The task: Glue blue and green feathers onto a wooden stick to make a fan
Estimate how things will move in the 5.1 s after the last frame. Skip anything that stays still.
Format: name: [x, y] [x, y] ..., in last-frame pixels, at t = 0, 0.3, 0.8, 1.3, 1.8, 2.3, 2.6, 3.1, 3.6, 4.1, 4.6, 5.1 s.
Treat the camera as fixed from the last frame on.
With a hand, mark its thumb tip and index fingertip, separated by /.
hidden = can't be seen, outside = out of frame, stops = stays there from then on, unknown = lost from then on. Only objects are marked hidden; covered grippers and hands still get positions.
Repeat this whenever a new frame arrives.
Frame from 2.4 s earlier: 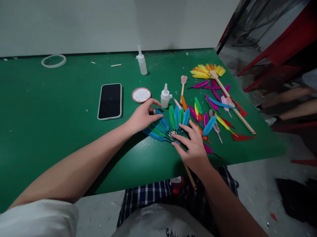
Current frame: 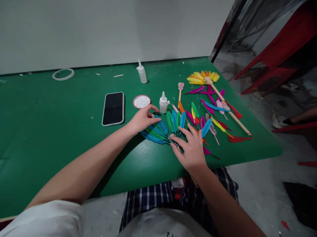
left hand: [161, 120]/[159, 113] [161, 120]/[159, 113] [161, 120]/[159, 113] [161, 120]/[159, 114] [162, 120]/[160, 114] [162, 120]/[161, 113] [161, 118]/[160, 111] [166, 134]/[172, 135] [166, 135]/[172, 136] [150, 113]/[152, 108] [163, 122]/[160, 110] [162, 123]/[161, 112]

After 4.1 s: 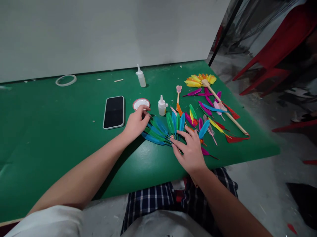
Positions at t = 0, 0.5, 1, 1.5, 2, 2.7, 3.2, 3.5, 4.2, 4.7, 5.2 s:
left hand: [149, 115]/[151, 111] [162, 124]/[159, 113] [161, 125]/[160, 114] [162, 125]/[161, 116] [161, 121]/[160, 114] [161, 121]/[160, 112] [154, 120]/[157, 112] [154, 123]/[157, 112] [150, 119]/[158, 120] [158, 119]/[158, 111] [140, 102]/[153, 104]

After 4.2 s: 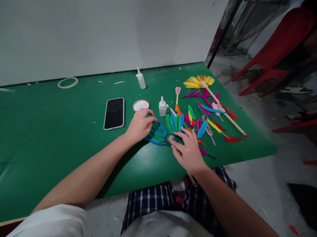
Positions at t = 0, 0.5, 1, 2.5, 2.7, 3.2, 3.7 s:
blue and green feather fan: [166, 133] [166, 133] [166, 133] [166, 133] [166, 134] [158, 144] [159, 142]
left hand: [150, 120]/[158, 121] [158, 119]/[158, 112] [140, 103]/[153, 105] [139, 108]/[153, 104] [139, 108]/[152, 104] [130, 105]/[154, 106] [133, 110]/[157, 108]
right hand: [175, 145]/[169, 141] [174, 145]/[168, 140] [174, 146]/[168, 140] [174, 145]/[168, 141] [174, 145]/[168, 141] [171, 155]/[164, 150] [171, 154]/[164, 150]

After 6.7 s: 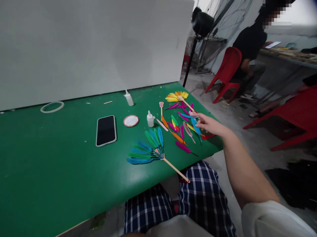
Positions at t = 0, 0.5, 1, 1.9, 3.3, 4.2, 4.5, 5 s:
loose blue feather: [196, 125] [191, 134] stops
loose yellow feather: hidden hidden [191, 121] hidden hidden [186, 127] stops
right hand: [196, 125]/[192, 117] [190, 125]/[191, 126] [190, 118]/[189, 116] [178, 129]/[181, 130] [177, 128]/[177, 125] [167, 142]/[165, 140] [168, 146]/[163, 146] [164, 151]/[158, 150]

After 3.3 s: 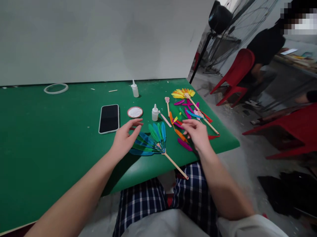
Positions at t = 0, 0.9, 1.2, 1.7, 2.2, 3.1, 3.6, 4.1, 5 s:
left hand: [142, 127]/[143, 120] [145, 130]/[145, 119] [148, 132]/[147, 119] [149, 132]/[148, 120] [149, 132]/[149, 123] [150, 133]/[151, 129] [148, 130]/[149, 124] [150, 131]/[149, 119] [148, 131]/[147, 119]
right hand: [182, 125]/[182, 123] [171, 137]/[168, 135] [171, 142]/[166, 141] [166, 147]/[160, 145] [166, 146]/[160, 145] [168, 146]/[161, 144] [167, 148]/[160, 147] [167, 148]/[159, 147] [168, 146]/[161, 144]

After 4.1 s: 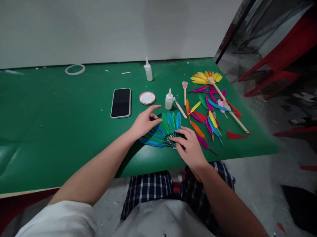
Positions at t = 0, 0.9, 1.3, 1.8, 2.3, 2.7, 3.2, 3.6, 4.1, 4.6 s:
left hand: [162, 120]/[161, 107] [159, 120]/[159, 106] [160, 120]/[160, 107] [157, 113]/[157, 104] [160, 117]/[158, 106] [159, 117]/[159, 106] [161, 119]/[159, 107] stops

